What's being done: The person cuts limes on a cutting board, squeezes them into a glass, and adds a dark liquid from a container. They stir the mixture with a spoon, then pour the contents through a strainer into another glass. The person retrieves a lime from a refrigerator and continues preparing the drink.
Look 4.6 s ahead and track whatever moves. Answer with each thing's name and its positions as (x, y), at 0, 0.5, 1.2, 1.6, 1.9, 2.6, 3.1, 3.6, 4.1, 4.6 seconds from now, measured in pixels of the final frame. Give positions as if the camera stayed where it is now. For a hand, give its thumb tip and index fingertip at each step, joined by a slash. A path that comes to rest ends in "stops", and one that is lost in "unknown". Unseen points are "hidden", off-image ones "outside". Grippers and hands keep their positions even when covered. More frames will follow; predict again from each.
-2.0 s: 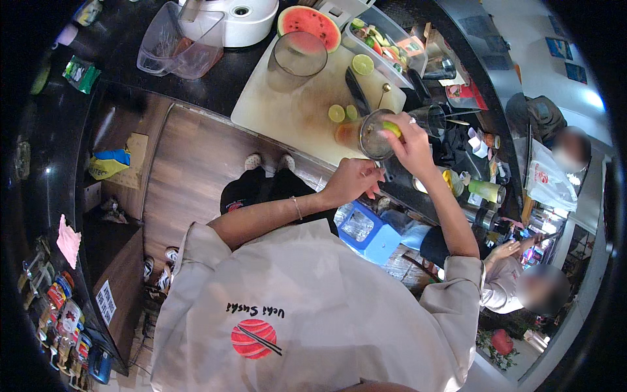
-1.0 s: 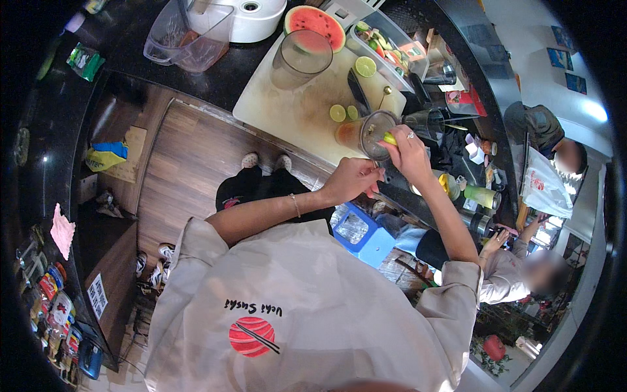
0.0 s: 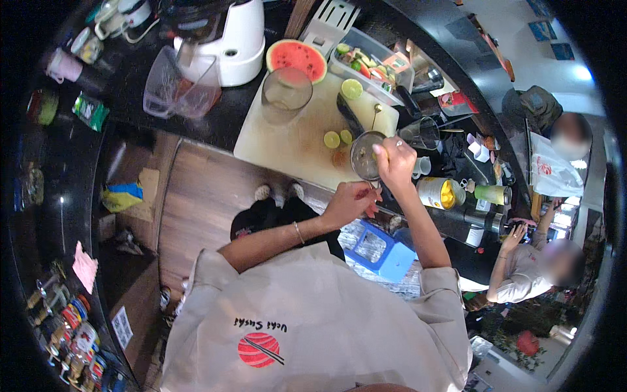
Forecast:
green lime half: (346, 136) (346, 136) (346, 133) (410, 106) (416, 136) (377, 159) (370, 161) (368, 158) (397, 136) hidden
left hand: (380, 191)/(377, 202) (375, 190)/(374, 202) (379, 197)/(379, 205) (373, 200)/(374, 206) (375, 197)/(375, 205) (375, 193)/(377, 203) (372, 195)/(377, 202) (371, 196)/(376, 201) (370, 190)/(371, 202) (344, 205)/(348, 202)
right hand: (371, 144)/(382, 150) (400, 77)/(396, 72) (353, 141)/(341, 126) (405, 118)/(404, 99) (413, 149)/(408, 120) (382, 169)/(374, 147) (377, 172)/(372, 152) (365, 170)/(373, 159) (388, 135)/(387, 131) (393, 151)/(386, 159)

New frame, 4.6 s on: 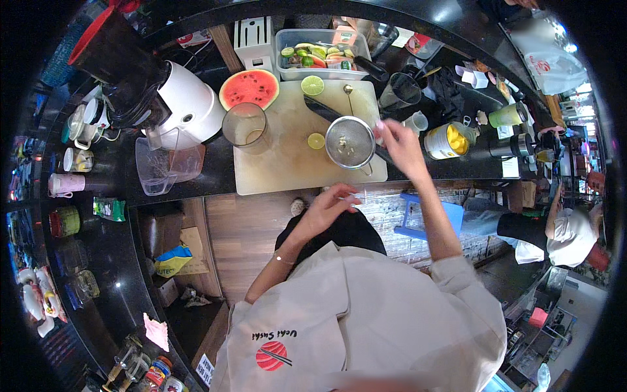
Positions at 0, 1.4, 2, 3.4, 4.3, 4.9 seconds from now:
small metal mesh strainer: (350, 143) (347, 131) (318, 52) stops
long gold spoon: (350, 100) (350, 100) (350, 100) (346, 97) (402, 88) (425, 73)
left hand: (352, 197)/(357, 192) (275, 186)/(281, 181) (276, 190)/(282, 184) (283, 186)/(287, 181) stops
right hand: (376, 124)/(376, 135) (379, 135)/(374, 146) (381, 64)/(379, 64) (348, 117)/(354, 111) (414, 85)/(411, 84) (433, 78)/(431, 77)

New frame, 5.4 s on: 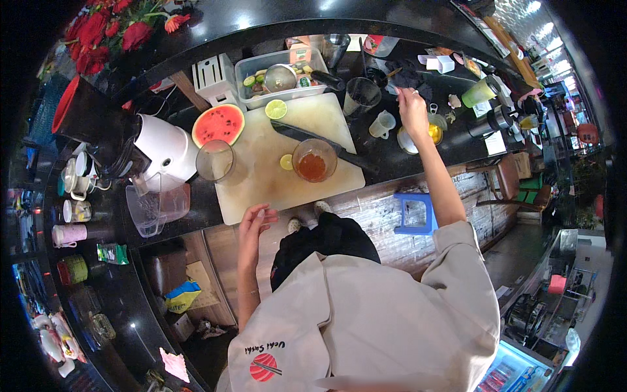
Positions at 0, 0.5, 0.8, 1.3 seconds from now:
long gold spoon: (391, 85) (398, 73) (331, 132) (305, 163)
left hand: (261, 211)/(267, 204) (258, 213)/(264, 208) (266, 212)/(272, 205) (194, 239)/(198, 220)
right hand: (397, 90)/(399, 93) (434, 85)/(422, 82) (392, 111)/(373, 116) (322, 154)/(327, 149)

